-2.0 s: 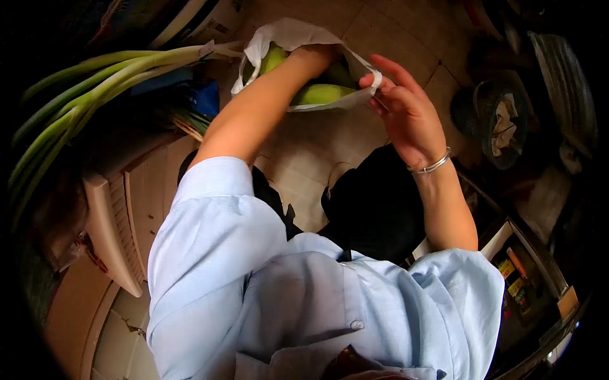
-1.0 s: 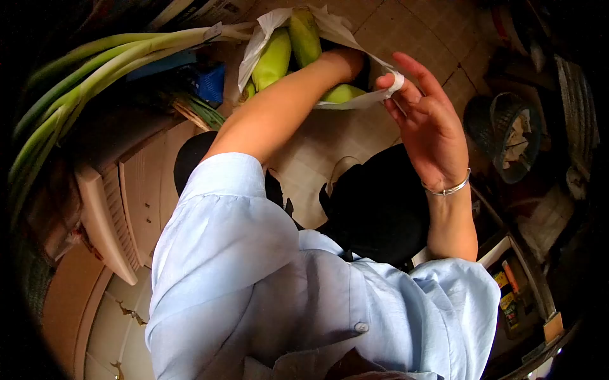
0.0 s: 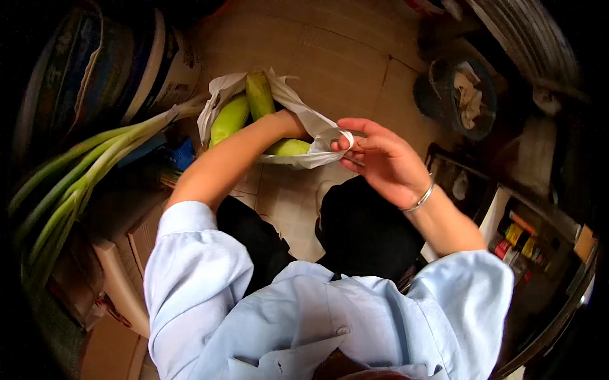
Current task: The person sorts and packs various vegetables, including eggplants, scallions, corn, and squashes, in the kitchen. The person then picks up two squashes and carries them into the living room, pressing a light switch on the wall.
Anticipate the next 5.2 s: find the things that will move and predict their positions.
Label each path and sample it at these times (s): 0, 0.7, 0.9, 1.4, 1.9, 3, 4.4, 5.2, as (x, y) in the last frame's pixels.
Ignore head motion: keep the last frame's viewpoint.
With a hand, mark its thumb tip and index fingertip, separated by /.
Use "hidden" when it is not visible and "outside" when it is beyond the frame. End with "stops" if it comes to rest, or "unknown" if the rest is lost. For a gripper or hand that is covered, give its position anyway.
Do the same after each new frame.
white plastic bag with cartoon face: (266, 122) (350, 159) (343, 155) (358, 170) (358, 168) (359, 156) (359, 156) (349, 170)
long curved purple eggplant: hidden hidden hidden (374, 162) (399, 160) (532, 96) hidden hidden
ear of corn in green husk: (229, 121) (327, 126) (324, 119) (344, 128) (365, 115) (402, 133) stops
ear of corn in green husk: (260, 95) (350, 119) (350, 115) (362, 123) hidden hidden (403, 128) (403, 128)
left hand: (316, 140)/(318, 131) (349, 161)/(351, 152) (351, 158)/(362, 162) (358, 159)/(375, 162) (376, 160)/(403, 158) (509, 37)/(488, 10) (352, 128)/(363, 121) (339, 180)/(336, 172)
right hand: (359, 140)/(342, 125) (427, 192)/(423, 186) (427, 188)/(424, 184) (431, 192)/(426, 182) (417, 198)/(413, 185) (531, 188)/(536, 125) (511, 51)/(507, 27) (367, 191)/(358, 178)

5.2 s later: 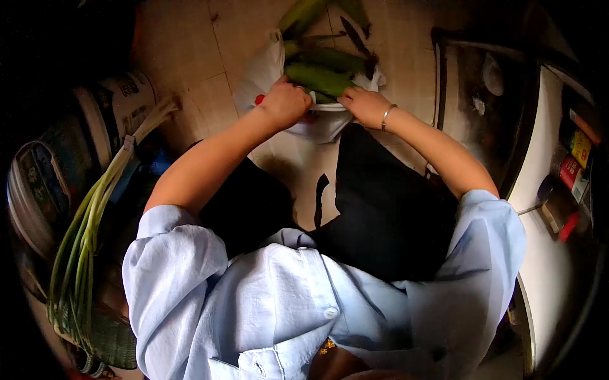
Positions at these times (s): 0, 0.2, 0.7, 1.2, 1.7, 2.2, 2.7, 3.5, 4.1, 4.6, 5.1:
white plastic bag with cartoon face: (300, 100) (295, 102) (302, 98) (314, 95) (301, 94) (290, 98) (292, 104) (296, 106) (303, 99) (292, 95) (293, 101)
ear of corn in green husk: (319, 78) (319, 78) (319, 78) (332, 36) (324, 43) stops
ear of corn in green husk: hidden (318, 95) (318, 95) (319, 89) (321, 85) (308, 61) (317, 71) stops
ear of corn in green husk: hidden hidden hidden hidden hidden (315, 105) (318, 111) (304, 89) (321, 99) stops
left hand: (305, 116)/(298, 107) (296, 125)/(293, 123) (310, 108)/(317, 99) (314, 54)/(317, 31) (308, 117)/(305, 115) (316, 128)/(318, 123) (309, 125)/(305, 121) (301, 125)/(309, 117) (311, 132)/(316, 126) (308, 126)/(307, 123) (316, 138)/(321, 130)
right hand: (358, 113)/(340, 101) (346, 120)/(324, 102) (358, 89)/(350, 77) (370, 84)/(362, 81) (345, 94)/(338, 86) (326, 48)/(316, 31) (333, 118)/(334, 111) (324, 103)/(320, 99) (323, 129)/(326, 122) (332, 117)/(337, 106) (335, 109)/(334, 90)

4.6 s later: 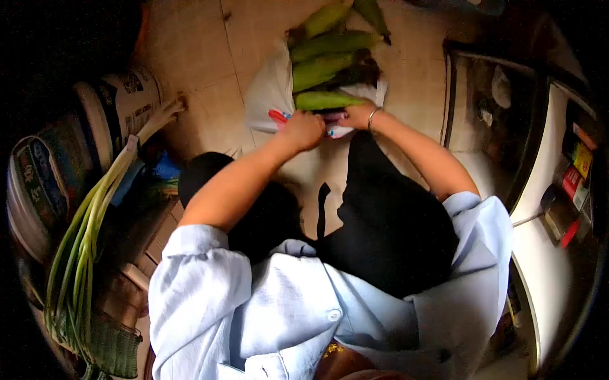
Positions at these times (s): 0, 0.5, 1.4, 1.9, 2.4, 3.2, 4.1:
white plastic bag with cartoon face: (300, 100) (300, 106) (308, 116) (308, 116) (308, 116) (313, 105) (321, 108)
ear of corn in green husk: (371, 15) (371, 15) (371, 15) (371, 15) (371, 15) outside hidden
left hand: (315, 132)/(313, 129) (323, 144)/(328, 136) unknown
right hand: (338, 123)/(343, 112) (343, 115)/(342, 96) (523, 247)/(556, 156) unknown

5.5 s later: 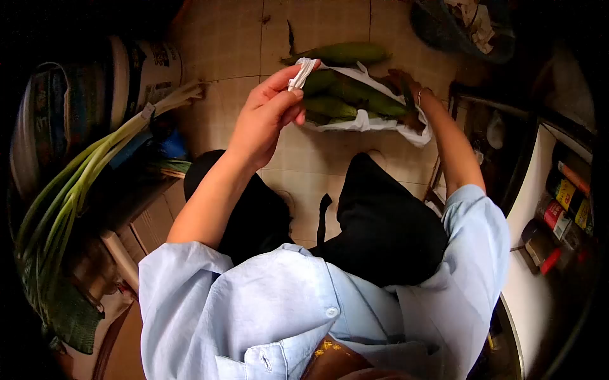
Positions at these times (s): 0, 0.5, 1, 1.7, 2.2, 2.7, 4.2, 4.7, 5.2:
white plastic bag with cartoon face: (360, 106) (356, 126) (343, 119) (319, 124) (286, 119) (322, 115) (154, 188) (140, 230) (111, 216)
ear of corn in green husk: (347, 52) (347, 52) (342, 52) (427, 81) (317, 99) (323, 99) hidden (187, 164) hidden
left hand: (302, 92)/(313, 67) (310, 96)/(324, 79) (286, 105)/(298, 89) (280, 90)/(296, 77) (243, 88)/(261, 79) (243, 91)/(260, 81) (195, 167)/(198, 156) (191, 200)/(204, 181) (156, 194)/(155, 177)
right hand: (389, 78)/(388, 73) (446, 130)/(458, 103) (363, 54)/(354, 33) (444, 114)/(438, 66) (356, 90)/(353, 73) (412, 119)/(416, 113) (192, 135)/(206, 135) (130, 291)/(123, 289) (107, 231)/(102, 230)

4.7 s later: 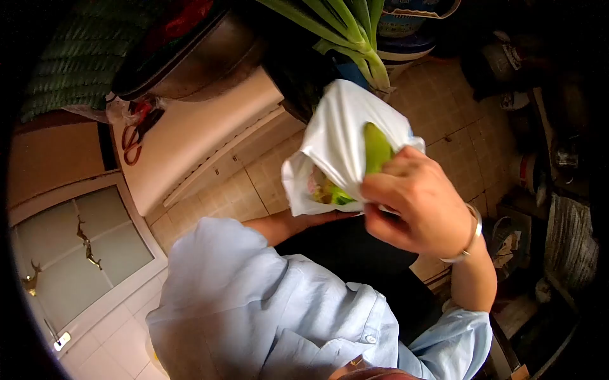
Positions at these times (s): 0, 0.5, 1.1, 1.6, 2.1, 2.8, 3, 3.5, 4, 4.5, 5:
white plastic bag with cartoon face: (347, 147) (312, 78) (306, 76) (305, 75) (300, 76) (300, 76) (300, 76) (317, 83) (337, 84) (347, 106) (342, 97)
plump oval purple eggplant: hidden hidden hidden (132, 107) (154, 144) (201, 207) (244, 190) (369, 97) (382, 107) hidden hidden
left hand: (328, 157)/(354, 164) (318, 116)/(334, 109) (324, 116)/(331, 117) (120, 103)/(103, 98) (132, 78)/(121, 69) (177, 232)/(198, 191) (214, 205)/(235, 172) (320, 71)/(324, 63) (332, 136)/(334, 127) (352, 149)/(351, 148) (346, 148)/(343, 148)
right hand: (376, 210)/(382, 203) (315, 87)/(312, 76) (302, 74)/(302, 53) (321, 76)/(317, 49) (340, 91)/(340, 64) (269, 190)/(255, 162) (291, 183)/(285, 142) (391, 117)/(405, 104) (391, 122)/(411, 100) (339, 102)/(340, 87) (360, 124)/(355, 108)

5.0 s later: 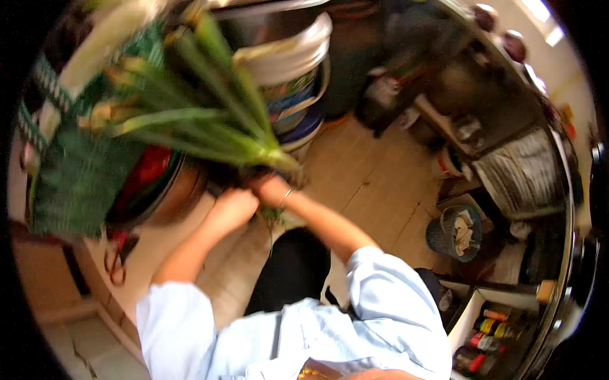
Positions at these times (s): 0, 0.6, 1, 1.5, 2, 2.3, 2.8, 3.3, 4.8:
white plastic bag with cartoon face: (233, 180) (234, 184) (240, 178) (247, 187) (247, 187) (247, 187) (247, 187) hidden hidden
long curved purple eggplant: hidden hidden hidden hidden hidden hidden (521, 97) (521, 97) (502, 61)
long straight purple eggplant: hidden hidden hidden hidden hidden hidden (486, 84) (486, 84) (486, 68)
left hand: (244, 209)/(244, 210) (251, 224)/(249, 217) (254, 202)/(256, 192) (245, 203)/(247, 193) (246, 201)/(245, 194) (249, 195)/(247, 190) (323, 224)/(327, 208) (574, 126)/(568, 112) (515, 53)/(500, 40)
right hand: (254, 192)/(246, 184) (230, 178)/(231, 166) (239, 194)/(236, 180) (304, 207)/(302, 199) (366, 183)/(364, 180) (369, 186)/(368, 187) (477, 236)/(484, 226) (520, 206)/(518, 211) (517, 54)/(514, 61)

